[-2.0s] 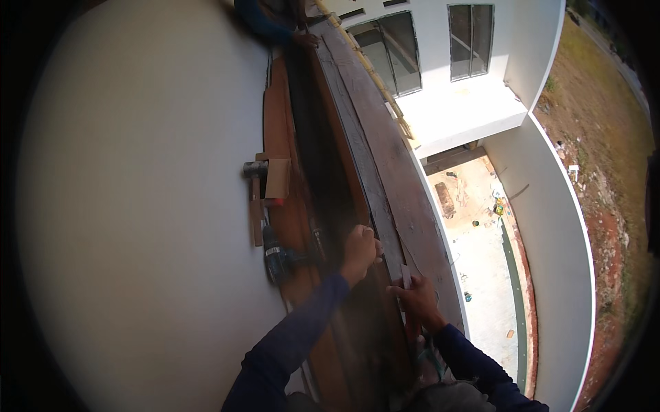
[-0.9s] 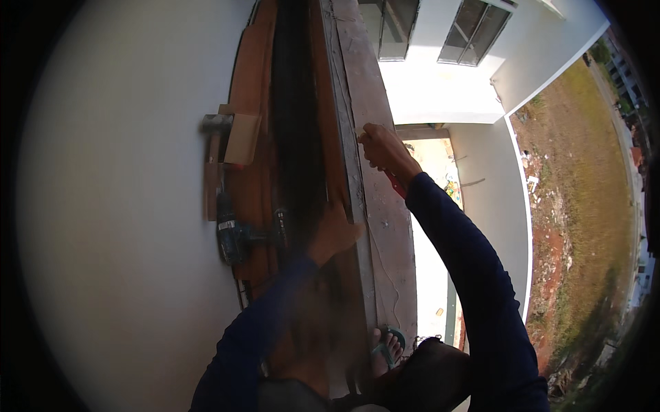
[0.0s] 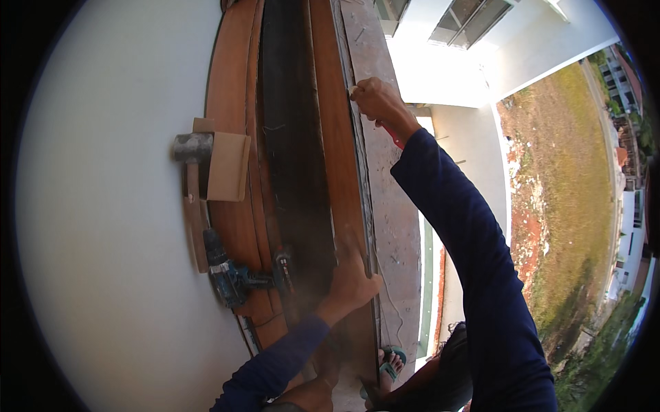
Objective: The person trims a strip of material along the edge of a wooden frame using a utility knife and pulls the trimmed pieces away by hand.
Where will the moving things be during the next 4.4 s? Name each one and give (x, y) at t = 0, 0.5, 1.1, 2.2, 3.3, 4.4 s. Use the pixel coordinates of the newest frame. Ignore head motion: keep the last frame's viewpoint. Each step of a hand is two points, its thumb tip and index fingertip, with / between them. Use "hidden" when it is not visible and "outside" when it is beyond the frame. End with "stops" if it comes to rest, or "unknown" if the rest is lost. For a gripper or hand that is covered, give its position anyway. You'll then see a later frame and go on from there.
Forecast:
red utility knife: (390, 132) (391, 108) (386, 101) (390, 109) (392, 122) (397, 132)
right hand: (353, 92)/(357, 102) (361, 88)/(368, 97) (365, 92)/(363, 95) (359, 99)/(363, 103) (361, 114)/(363, 119) (374, 120)/(369, 124)

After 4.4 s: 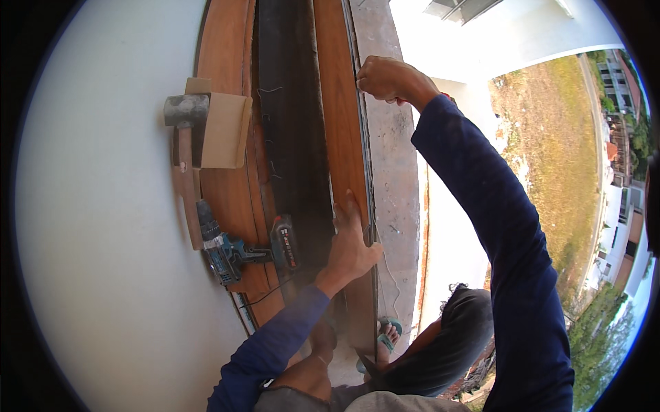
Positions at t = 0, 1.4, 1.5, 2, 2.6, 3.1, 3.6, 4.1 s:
red utility knife: (401, 99) (400, 107) (404, 109) (376, 163) hidden hidden hidden (389, 201)
left hand: (374, 245)/(342, 194) (375, 244)/(342, 193) (376, 244)/(342, 193) (366, 245)/(337, 196) (355, 240)/(330, 186) (356, 237)/(332, 186) (355, 228)/(331, 189) (361, 231)/(336, 198)
right hand: (378, 85)/(371, 89) (376, 95)/(374, 100) (375, 88)/(379, 94) (350, 118)/(350, 114) (348, 139)/(350, 116) (351, 160)/(349, 154) (361, 152)/(364, 148) (383, 137)/(380, 139)

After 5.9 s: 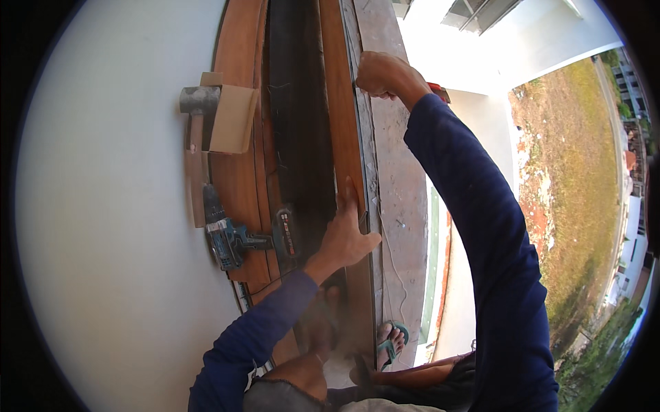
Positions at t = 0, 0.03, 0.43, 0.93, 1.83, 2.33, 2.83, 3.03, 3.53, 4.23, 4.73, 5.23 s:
red utility knife: (431, 90) (431, 89) (430, 89) (431, 93) (436, 102) (437, 105) (439, 110) (439, 113) (442, 118) (443, 122) (445, 127) (447, 134)
right hand: (370, 79)/(371, 86) (370, 79)/(372, 85) (378, 87)/(370, 90) (378, 91)/(371, 94) (379, 99)/(371, 94) (381, 105)/(372, 102) (382, 109)/(372, 105) (380, 109)/(381, 107) (385, 116)/(383, 113) (386, 126)/(385, 125) (385, 130)/(382, 129) (384, 132)/(385, 132)

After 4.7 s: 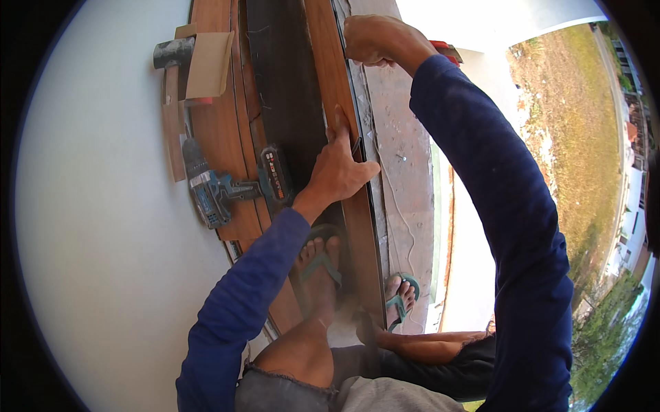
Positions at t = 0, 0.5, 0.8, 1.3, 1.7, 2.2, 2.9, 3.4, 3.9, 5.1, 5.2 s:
red utility knife: (439, 48) (442, 56) (442, 59) (447, 66) (450, 69) (453, 77) (456, 87) (459, 94) (460, 103) (462, 127) (464, 130)
right hand: (373, 53)/(370, 55) (373, 56)/(374, 58) (375, 61)/(364, 57) (373, 62)/(363, 54) (361, 54)/(374, 62) (370, 65)/(373, 68) (379, 79)/(373, 75) (382, 87)/(368, 75) (382, 94)/(369, 83) (371, 104)/(381, 105) (372, 105)/(381, 107)

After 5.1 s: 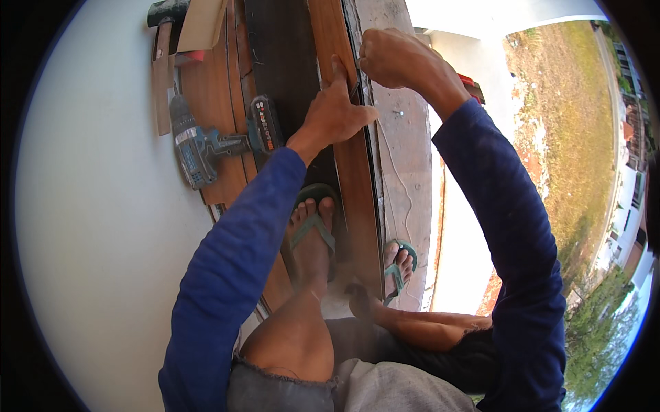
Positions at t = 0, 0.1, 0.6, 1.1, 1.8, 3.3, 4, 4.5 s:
red utility knife: (463, 82) (466, 85) (467, 98) (425, 123) (395, 128) (425, 36) outside outside
thin dark trim strip: (352, 46) (352, 46) (352, 46) (352, 46) outside outside outside outside
left hand: (372, 113)/(330, 64) (372, 112)/(330, 61) (372, 112)/(329, 61) (369, 114)/(329, 71) (208, 50)/(213, 59) (342, 30)/(319, 40) (368, 42)/(322, 40) (368, 45)/(325, 42)
right hand: (370, 56)/(380, 59) (370, 56)/(380, 60) (376, 70)/(383, 74) (371, 61)/(379, 77) (362, 80)/(367, 87) outside outside outside

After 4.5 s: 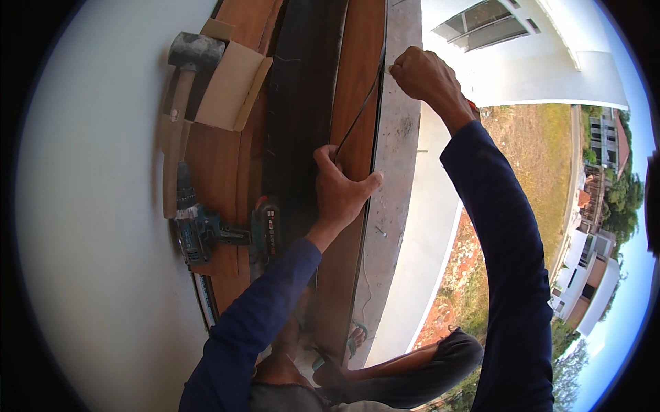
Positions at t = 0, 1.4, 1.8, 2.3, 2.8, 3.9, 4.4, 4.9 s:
red utility knife: (467, 105) (466, 107) (467, 115) (472, 119) (470, 126) (468, 128) (467, 140) (467, 153)
right hand: (396, 64)/(406, 76) (391, 71)/(404, 81) (394, 76)/(405, 87) (394, 80)/(407, 96) (405, 97)/(405, 98) (394, 87)/(403, 97) (393, 99)/(403, 110) (393, 111)/(404, 123)

